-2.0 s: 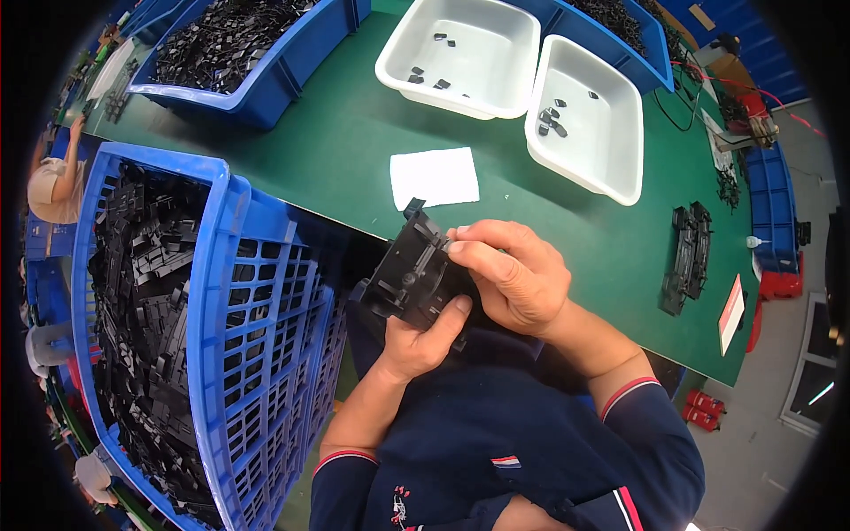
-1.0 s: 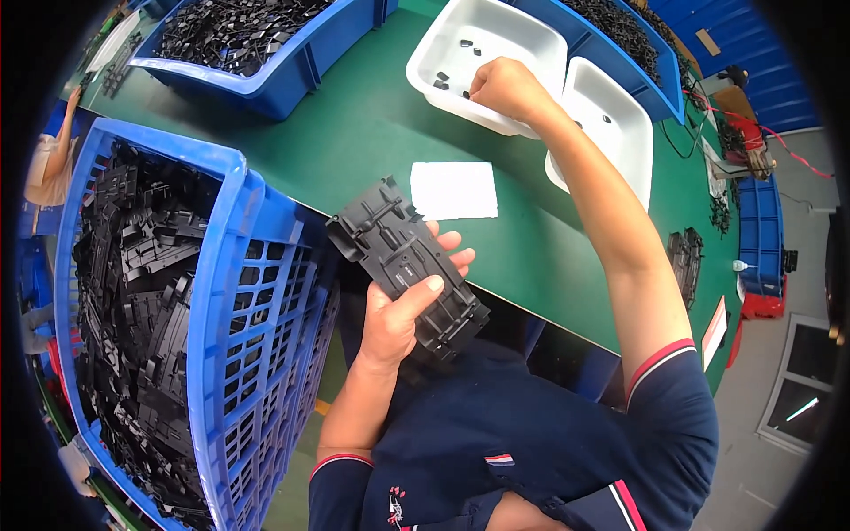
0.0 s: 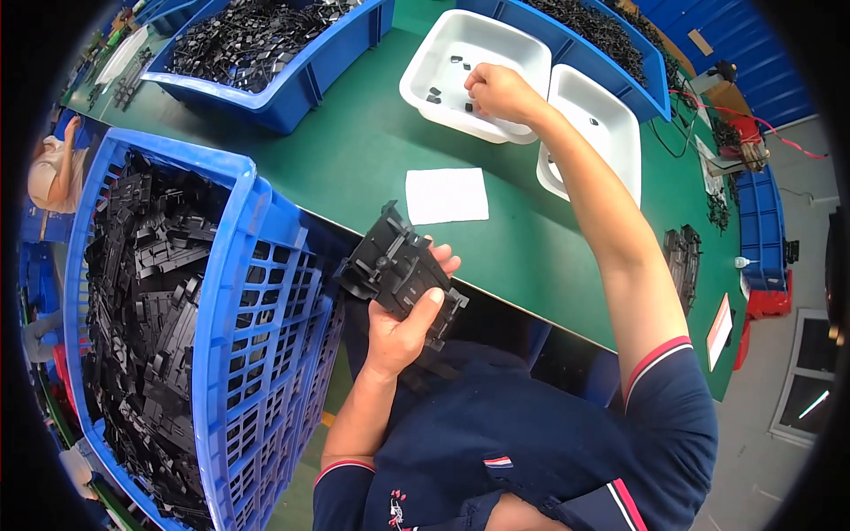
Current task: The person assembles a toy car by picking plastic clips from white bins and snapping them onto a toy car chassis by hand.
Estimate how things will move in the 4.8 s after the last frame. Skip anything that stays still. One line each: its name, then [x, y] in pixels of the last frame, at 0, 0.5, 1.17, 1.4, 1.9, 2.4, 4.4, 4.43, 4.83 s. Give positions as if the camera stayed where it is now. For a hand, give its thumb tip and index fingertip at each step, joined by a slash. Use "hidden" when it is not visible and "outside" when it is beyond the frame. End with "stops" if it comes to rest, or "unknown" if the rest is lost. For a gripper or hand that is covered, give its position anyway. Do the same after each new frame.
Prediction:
black toy car chassis: [402, 275] [398, 271] [411, 269] [410, 265] [411, 266] [412, 266] stops
small black plastic clip: [469, 108] [467, 110] [501, 133] [494, 163] [478, 185] [470, 185] [433, 319] stops
left hand: [438, 294]/[427, 242] [432, 289]/[420, 241] [442, 285]/[432, 235] [438, 275]/[428, 227] [428, 268]/[423, 221] [429, 267]/[425, 221] [468, 300]/[459, 261] [467, 299]/[459, 260] [437, 292]/[455, 265]
right hand: [479, 90]/[468, 91] [475, 113]/[469, 107] [514, 132]/[501, 120] [500, 169]/[491, 157] [487, 183]/[489, 173] [479, 181]/[487, 171] [452, 322]/[448, 321] [456, 316]/[447, 322] [448, 325]/[445, 327]

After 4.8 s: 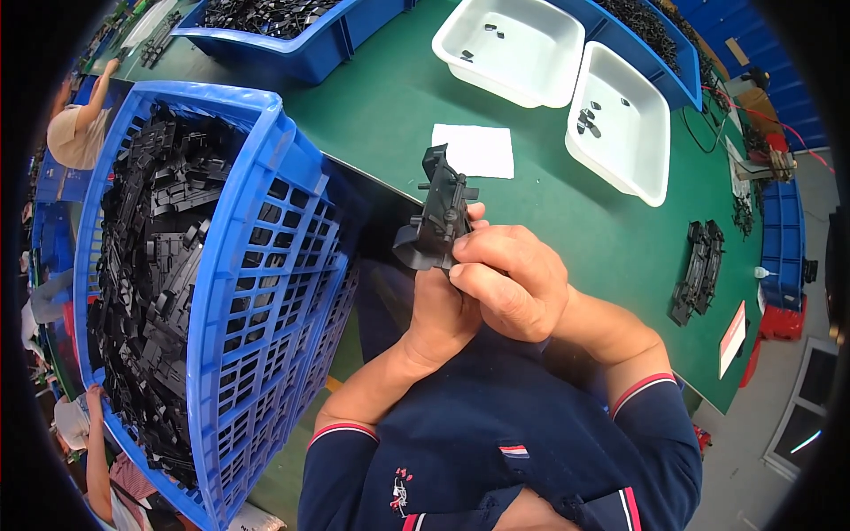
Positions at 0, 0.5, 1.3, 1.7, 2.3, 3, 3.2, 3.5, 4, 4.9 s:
black toy car chassis: [440, 215] [440, 215] [451, 229] [447, 229] [503, 237] [668, 260] stops
small black plastic clip: [449, 265] [448, 263] [460, 275] [470, 271] hidden hidden hidden hidden hidden hidden
left hand: [457, 241]/[477, 216] [487, 261]/[490, 218] [484, 268]/[476, 219] [500, 266]/[483, 216] [536, 252]/[522, 209] [607, 296]/[601, 246] [558, 293]/[554, 248] [509, 292]/[507, 248] [303, 420]/[289, 363] [104, 211]/[92, 207]
right hand: [465, 272]/[462, 267] [472, 269]/[464, 272] [473, 272]/[473, 284] [483, 274]/[475, 287] [574, 246]/[566, 232] [679, 262]/[671, 267] [679, 257]/[681, 259] [687, 237]/[690, 238] [606, 112]/[603, 106] [660, 132]/[655, 127]

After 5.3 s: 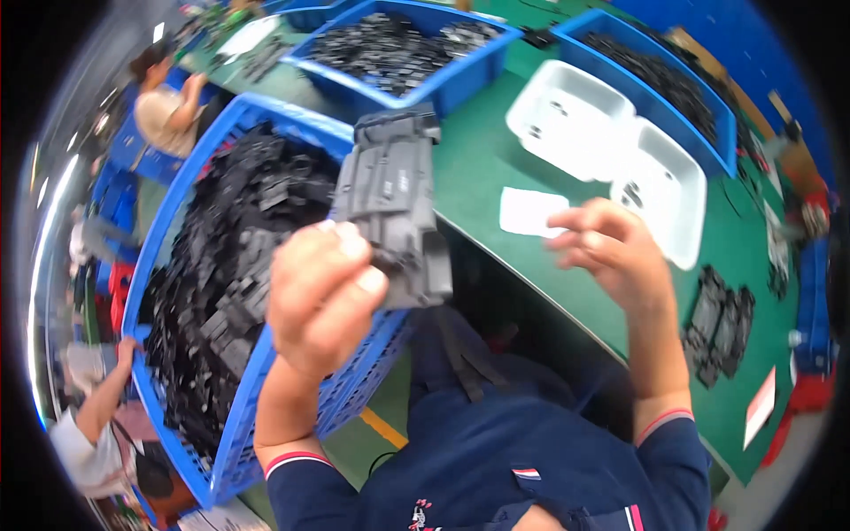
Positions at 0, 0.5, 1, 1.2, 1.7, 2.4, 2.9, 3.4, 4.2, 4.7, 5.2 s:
black toy car chassis: [393, 206] [568, 248] [559, 247] [539, 250] [441, 262] [500, 250] [503, 249] [496, 244] [502, 229] stops
small black plastic clip: hidden hidden hidden hidden [569, 275] [563, 212] [560, 210] [572, 231] [576, 285] stops
left hand: [371, 271]/[376, 270] [529, 343]/[546, 348] [494, 301]/[486, 268] [556, 350]/[539, 282] [405, 267]/[415, 233] [511, 259]/[505, 227] [515, 260]/[510, 229] [512, 253]/[504, 220] [531, 252]/[512, 202] [538, 259]/[521, 208] [539, 260]/[523, 210]
right hand: [587, 239]/[574, 225] [596, 268]/[591, 259] [590, 267]/[584, 256] [569, 270]/[561, 260] [576, 276]/[570, 270] [569, 212]/[569, 208] [565, 209]/[566, 204] [586, 242]/[582, 231] [577, 296]/[581, 289] stops

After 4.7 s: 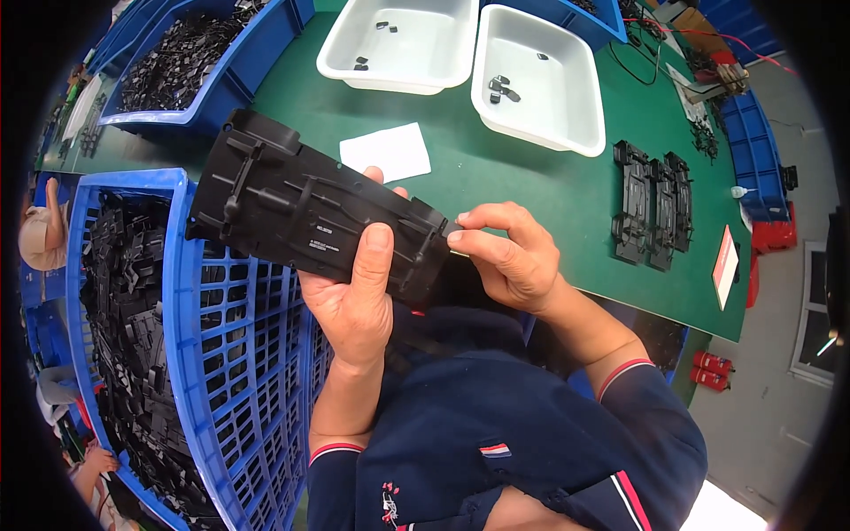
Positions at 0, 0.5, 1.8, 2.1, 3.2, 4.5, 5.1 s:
black toy car chassis: [321, 212] [318, 212] [330, 209] [323, 210] [309, 277] [350, 217] [331, 205]
small black plastic clip: [513, 94] [513, 94] [513, 94] [513, 94] [442, 239] [406, 149] [432, 169]
left hand: [380, 229]/[333, 174] [381, 230]/[336, 176] [375, 224]/[334, 176] [356, 216]/[318, 174] [373, 273]/[336, 228] [362, 215]/[353, 184] [355, 199]/[325, 168]
right hand: [461, 239]/[456, 236] [466, 239]/[457, 236] [461, 236]/[449, 227] [529, 90]/[525, 78] [456, 237]/[450, 230] [425, 150]/[415, 144] [445, 168]/[435, 156]

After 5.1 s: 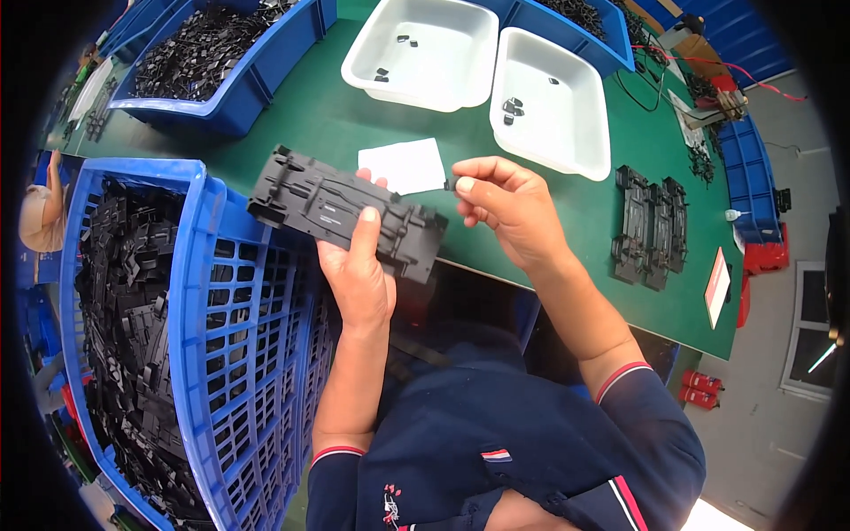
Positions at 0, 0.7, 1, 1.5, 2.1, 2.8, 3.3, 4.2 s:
small black plastic clip: [452, 185] [440, 246] [436, 246] [437, 244] [439, 246] [435, 248] hidden hidden
left hand: [374, 209]/[344, 175] [382, 199]/[344, 166] [369, 200]/[354, 162] [378, 203]/[357, 162] [385, 203]/[363, 162] [381, 202]/[362, 165] [351, 206]/[351, 175] [350, 230]/[366, 200]
right hand: [465, 184]/[454, 172] [448, 243]/[460, 237] [443, 242]/[457, 236] [445, 242]/[457, 236] [445, 242]/[459, 239] [442, 246]/[448, 240] [479, 191]/[473, 203] [402, 55]/[400, 54]

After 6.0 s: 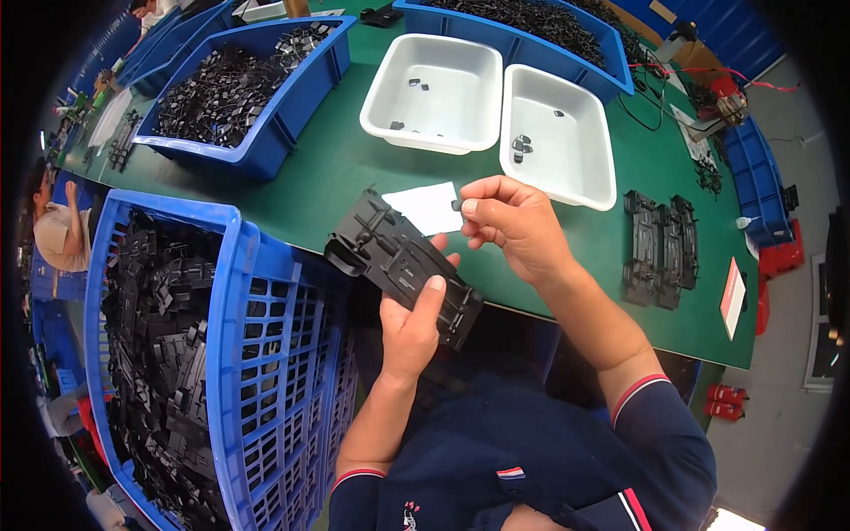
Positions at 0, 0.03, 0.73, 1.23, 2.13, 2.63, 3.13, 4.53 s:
black toy car chassis: [404, 268] [406, 268] [404, 275] [393, 287] [401, 291] [407, 296] [406, 298] [394, 305]
small black plastic clip: [457, 204] [457, 207] [440, 215] [419, 259] [428, 261] [429, 265] [426, 265] [414, 272]
left hand: [438, 280]/[429, 240] [440, 281]/[431, 240] [439, 286]/[430, 250] [440, 306]/[432, 276] [447, 308]/[443, 282] [444, 309]/[445, 286] [445, 312]/[441, 287] [440, 318]/[433, 294]
right hand: [469, 203]/[463, 195] [469, 205]/[463, 198] [450, 215]/[446, 206] [430, 256]/[427, 249] [439, 258]/[436, 255] [439, 262]/[438, 260] [436, 266]/[436, 260] [423, 274]/[419, 268]

